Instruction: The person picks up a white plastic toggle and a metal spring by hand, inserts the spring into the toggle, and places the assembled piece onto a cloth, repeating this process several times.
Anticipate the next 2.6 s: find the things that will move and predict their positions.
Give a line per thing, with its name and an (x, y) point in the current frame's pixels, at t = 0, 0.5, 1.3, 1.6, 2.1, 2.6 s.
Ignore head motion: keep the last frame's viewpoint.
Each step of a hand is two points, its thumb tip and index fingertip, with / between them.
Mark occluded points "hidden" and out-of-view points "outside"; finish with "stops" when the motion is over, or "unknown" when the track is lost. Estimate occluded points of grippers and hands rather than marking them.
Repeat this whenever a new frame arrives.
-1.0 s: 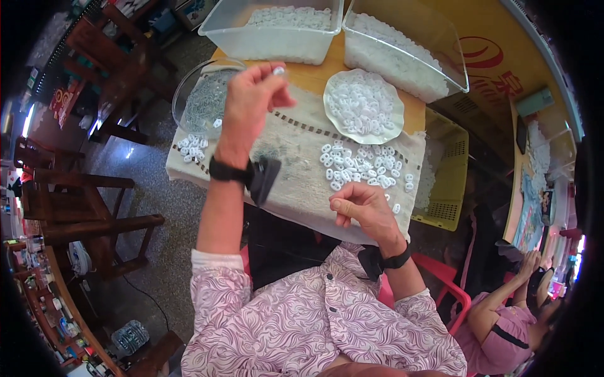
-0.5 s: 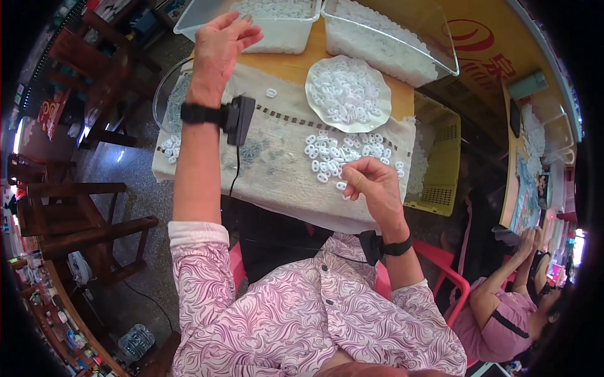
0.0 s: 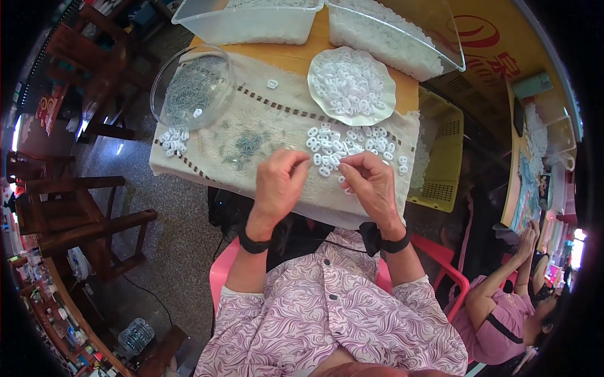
left hand: (306, 163)/(307, 155) (313, 172)/(316, 158) (306, 171)/(306, 162) (300, 174)/(301, 166) (310, 181)/(311, 173) (299, 174)/(300, 165)
right hand: (343, 167)/(344, 166) (372, 157)/(372, 156) (359, 149)/(359, 146) (355, 146)/(355, 140) (356, 148)/(358, 144) (353, 157)/(356, 155)

